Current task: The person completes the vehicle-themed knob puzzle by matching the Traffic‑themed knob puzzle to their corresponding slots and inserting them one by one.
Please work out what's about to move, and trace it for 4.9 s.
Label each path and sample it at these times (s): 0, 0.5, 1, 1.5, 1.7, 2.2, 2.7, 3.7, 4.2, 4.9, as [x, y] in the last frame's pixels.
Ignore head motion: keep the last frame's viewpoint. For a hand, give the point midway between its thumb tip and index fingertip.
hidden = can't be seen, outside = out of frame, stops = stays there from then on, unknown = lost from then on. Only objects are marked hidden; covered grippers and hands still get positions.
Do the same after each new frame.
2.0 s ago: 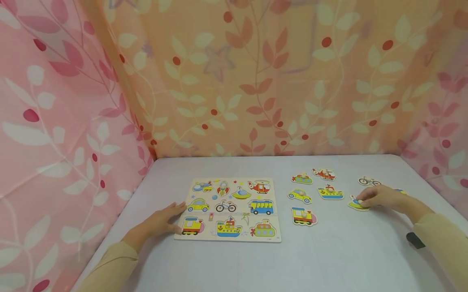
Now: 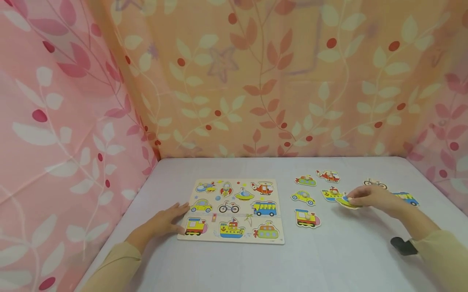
yellow and blue UFO puzzle piece: [349, 202] [343, 202] [337, 202] [330, 201] [327, 202] [319, 201] [312, 201] [299, 200] [293, 199] [283, 200]
right hand: [348, 201] [342, 202] [336, 202] [328, 203] [325, 203] [318, 202] [310, 201] [296, 200] [289, 200] [280, 200]

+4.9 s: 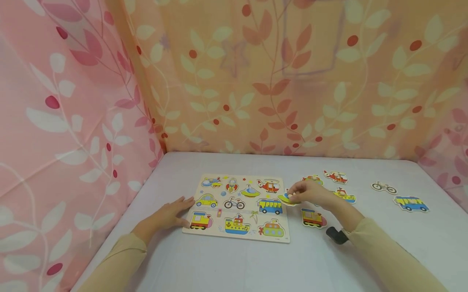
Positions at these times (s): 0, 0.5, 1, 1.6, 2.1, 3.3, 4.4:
yellow and blue UFO puzzle piece: [290, 199] [282, 199] [277, 202] [267, 200] [254, 195] [250, 192] [250, 192]
right hand: [287, 198] [281, 199] [275, 202] [266, 199] [257, 194] [255, 185] [314, 179]

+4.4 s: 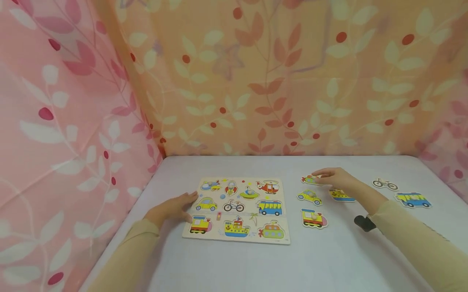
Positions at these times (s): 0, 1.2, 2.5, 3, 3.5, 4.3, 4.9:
red helicopter puzzle piece: hidden [336, 175] [332, 177] [322, 179] [308, 180] [285, 184] [270, 187]
right hand: [313, 179] [336, 174] [332, 174] [321, 176] [307, 179] [283, 183] [270, 185]

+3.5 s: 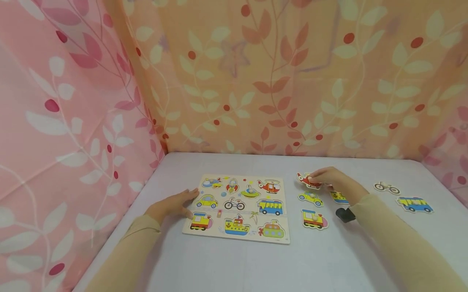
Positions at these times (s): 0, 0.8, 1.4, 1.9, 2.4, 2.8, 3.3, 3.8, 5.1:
red helicopter puzzle piece: [310, 181] [287, 184] [271, 187] stops
right hand: [309, 180] [285, 183] [271, 185] [269, 185] [267, 186] [271, 188] [289, 183] [308, 190] unknown

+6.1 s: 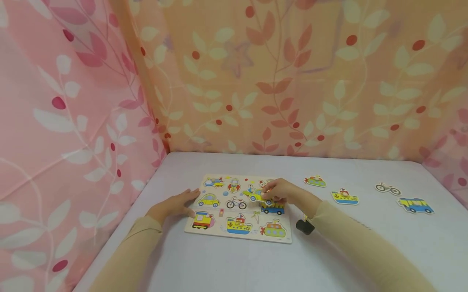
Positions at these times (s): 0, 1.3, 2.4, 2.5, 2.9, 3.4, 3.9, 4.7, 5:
yellow car puzzle piece: [257, 195] [224, 201] [207, 200] stops
right hand: [261, 196] [224, 199] [207, 200] [208, 200] [218, 190] [245, 191] [270, 191] [291, 194] [304, 195]

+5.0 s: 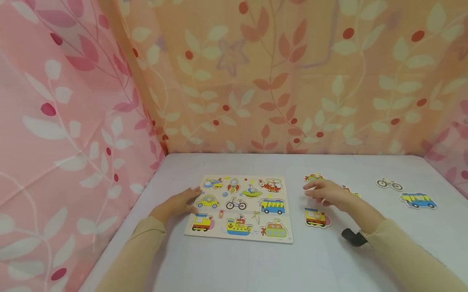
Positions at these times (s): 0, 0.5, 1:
right hand: [304, 193] [318, 193] [329, 195]

